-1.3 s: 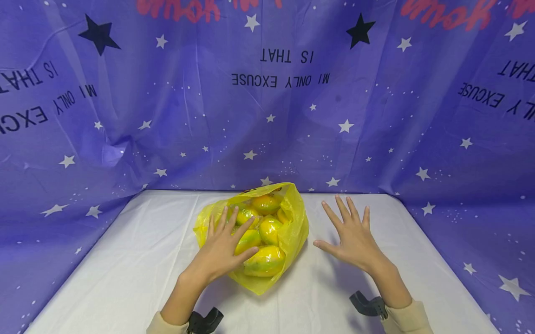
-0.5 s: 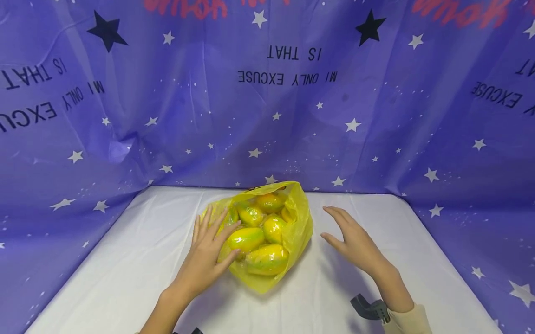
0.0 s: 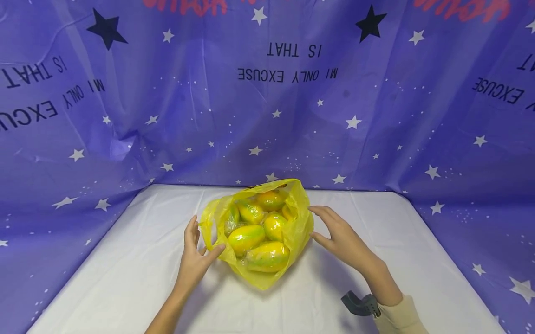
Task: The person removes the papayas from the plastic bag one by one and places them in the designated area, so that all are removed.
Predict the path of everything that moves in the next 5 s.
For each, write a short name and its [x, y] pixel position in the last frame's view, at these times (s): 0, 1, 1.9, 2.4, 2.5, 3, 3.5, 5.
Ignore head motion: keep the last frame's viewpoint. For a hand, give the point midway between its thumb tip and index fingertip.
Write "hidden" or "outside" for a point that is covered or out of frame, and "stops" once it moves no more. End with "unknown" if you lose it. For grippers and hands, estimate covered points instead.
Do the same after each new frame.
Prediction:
plastic-wrapped yellow papaya: [276, 226] [276, 226] [274, 225] [273, 226] [274, 226] [273, 225] [270, 220] [277, 210]
left hand: [207, 230] [222, 228] [225, 231] [226, 234] stops
right hand: [308, 223] [271, 222] [273, 226] [271, 229] [271, 228] [271, 226] [268, 220] [273, 209]

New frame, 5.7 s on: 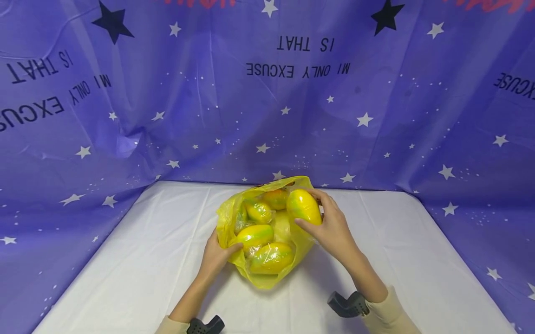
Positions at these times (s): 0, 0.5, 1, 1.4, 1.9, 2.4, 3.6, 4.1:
plastic-wrapped yellow papaya: [303, 209] [322, 206] [334, 202] [340, 203] [341, 209] [342, 212] [343, 221] [342, 222]
right hand: [301, 206] [319, 202] [332, 199] [339, 199] [341, 204] [342, 208] [342, 219] [342, 219]

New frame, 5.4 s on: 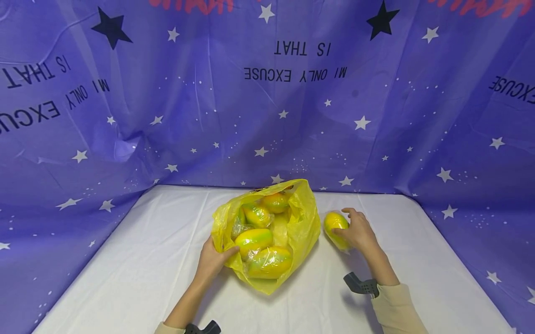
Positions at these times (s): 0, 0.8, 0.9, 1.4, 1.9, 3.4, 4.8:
right hand: [338, 221] [337, 209] [335, 208] [305, 222] [278, 246] [272, 263] [270, 263]

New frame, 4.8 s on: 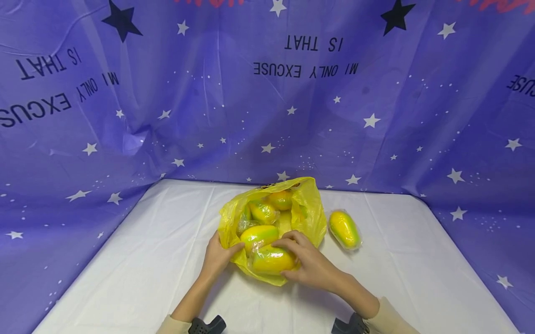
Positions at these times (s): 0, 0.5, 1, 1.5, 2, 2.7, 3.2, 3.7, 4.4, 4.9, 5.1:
plastic-wrapped yellow papaya: [273, 259] [275, 248] [282, 239] [292, 237] [309, 234] [330, 223] [350, 215] [363, 212] [371, 219] [370, 223] [369, 226]
right hand: [276, 261] [278, 251] [284, 243] [294, 240] [312, 237] [334, 227] [354, 218] [367, 214] [377, 220] [376, 225] [375, 226]

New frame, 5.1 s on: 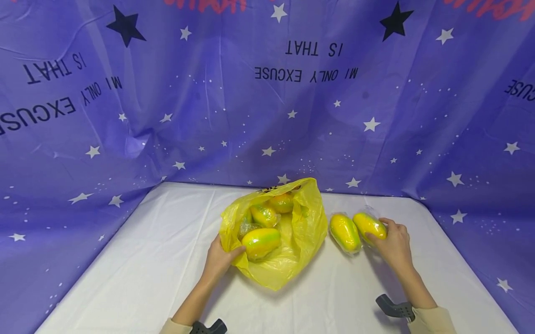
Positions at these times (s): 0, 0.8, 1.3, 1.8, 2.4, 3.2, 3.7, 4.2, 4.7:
right hand: [376, 229] [376, 230] [375, 231] [376, 230] [377, 230] [368, 220] [306, 225] [270, 240] [261, 244]

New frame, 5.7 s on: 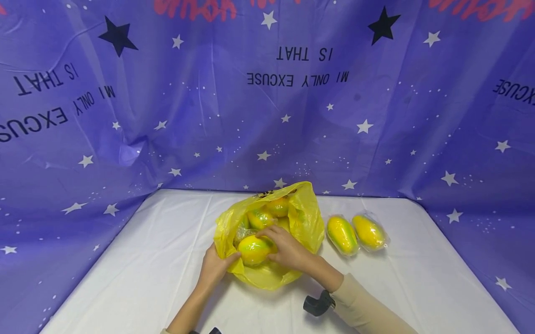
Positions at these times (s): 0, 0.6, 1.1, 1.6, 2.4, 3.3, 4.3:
plastic-wrapped yellow-green papaya: [256, 249] [259, 246] [269, 243] [281, 235] [320, 221] [351, 213] [375, 209]
right hand: [260, 248] [264, 245] [273, 243] [287, 238] [325, 225] [359, 214] [384, 209]

